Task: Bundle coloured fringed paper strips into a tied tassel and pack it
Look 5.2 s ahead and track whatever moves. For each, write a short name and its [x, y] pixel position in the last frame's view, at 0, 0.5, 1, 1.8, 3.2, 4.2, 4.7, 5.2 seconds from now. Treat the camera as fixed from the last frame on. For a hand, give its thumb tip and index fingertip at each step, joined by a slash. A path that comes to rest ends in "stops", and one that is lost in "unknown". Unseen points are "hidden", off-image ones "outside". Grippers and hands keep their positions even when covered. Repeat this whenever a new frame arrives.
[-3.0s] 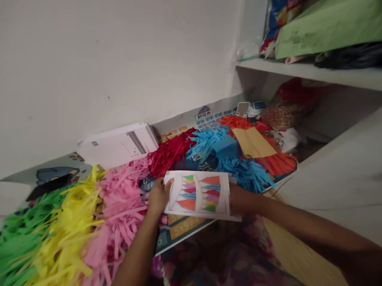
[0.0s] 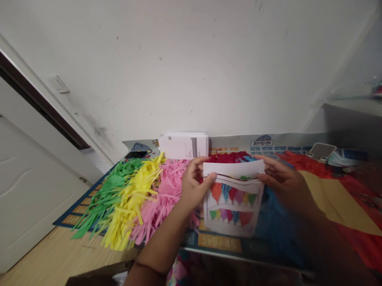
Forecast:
white packet with colourful tassel picture: [233, 200] [233, 200] [234, 206] [236, 212] [239, 217] [223, 214] [228, 218] [237, 215]
left hand: [215, 173]/[207, 166] [216, 173]/[214, 169] [221, 170]/[221, 172] [226, 187]/[228, 173] [243, 192]/[239, 181] [225, 189]/[206, 159] [226, 198]/[214, 166] [225, 190]/[226, 182]
right hand: [256, 173]/[254, 156] [253, 171]/[250, 168] [251, 171]/[245, 171] [255, 186]/[246, 177] [254, 191]/[243, 182] unknown

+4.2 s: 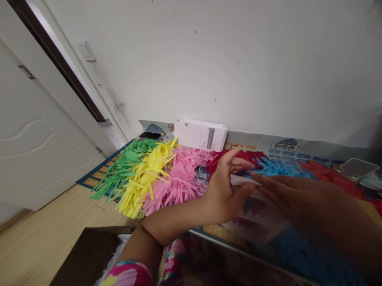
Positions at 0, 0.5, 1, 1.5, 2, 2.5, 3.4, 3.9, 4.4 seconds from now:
white packet with colourful tassel picture: [253, 211] [260, 216] [266, 215] [279, 227] [283, 219] [284, 220] [280, 218] [282, 219] [290, 225]
left hand: [256, 186]/[241, 151] [258, 195]/[251, 159] [256, 187]/[256, 178] [310, 205]/[275, 192] [310, 205]/[316, 197] [305, 205]/[335, 206] [307, 202]/[328, 204] [316, 206]/[330, 203] [322, 213]/[329, 207]

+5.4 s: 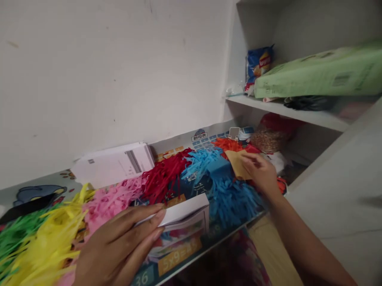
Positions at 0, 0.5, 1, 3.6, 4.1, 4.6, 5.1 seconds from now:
white packet with colourful tassel picture: [178, 226] [179, 224] [173, 229] [181, 250] [177, 243] [171, 232] [169, 224]
tan sticker backing sheet: [240, 164] [244, 165] [246, 171] hidden [171, 169] [159, 183] [163, 187]
left hand: [149, 235]/[164, 218] [152, 237]/[160, 215] [154, 239]/[155, 222] [154, 250]/[155, 232] [154, 247]/[152, 225] [150, 237]/[147, 222] [152, 224]/[148, 211]
right hand: [242, 162]/[240, 158] [230, 149]/[232, 150] [233, 155]/[231, 151] unknown

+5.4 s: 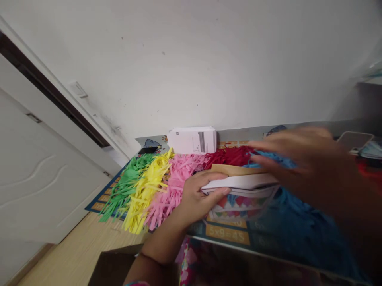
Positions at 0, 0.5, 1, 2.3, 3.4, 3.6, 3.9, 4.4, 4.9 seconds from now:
white packet with colourful tassel picture: [241, 197] [227, 196] [227, 196] [230, 193] [244, 192] [242, 194] [245, 194] [246, 192] [238, 185]
tan sticker backing sheet: [236, 170] [215, 171] [213, 170] [220, 170] outside stops
left hand: [230, 189]/[228, 179] [229, 190]/[222, 172] [229, 189]/[217, 161] [230, 191]/[220, 161] [225, 185]/[232, 182] [227, 187]/[234, 177] [233, 183]/[241, 177] [226, 179]/[236, 174] [226, 188]/[234, 181]
right hand: [264, 150]/[260, 138] [221, 164]/[222, 171] [225, 168]/[224, 173] [226, 163]/[225, 169] [278, 175]/[304, 132] [252, 178]/[272, 135] [256, 176]/[283, 136] [274, 173]/[289, 150] [248, 189]/[250, 191]

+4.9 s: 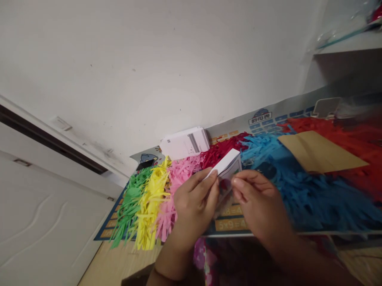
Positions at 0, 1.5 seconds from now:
left hand: [215, 182]/[220, 174] [225, 188]/[229, 168]
right hand: [233, 178]/[236, 179] [232, 172]/[237, 167]

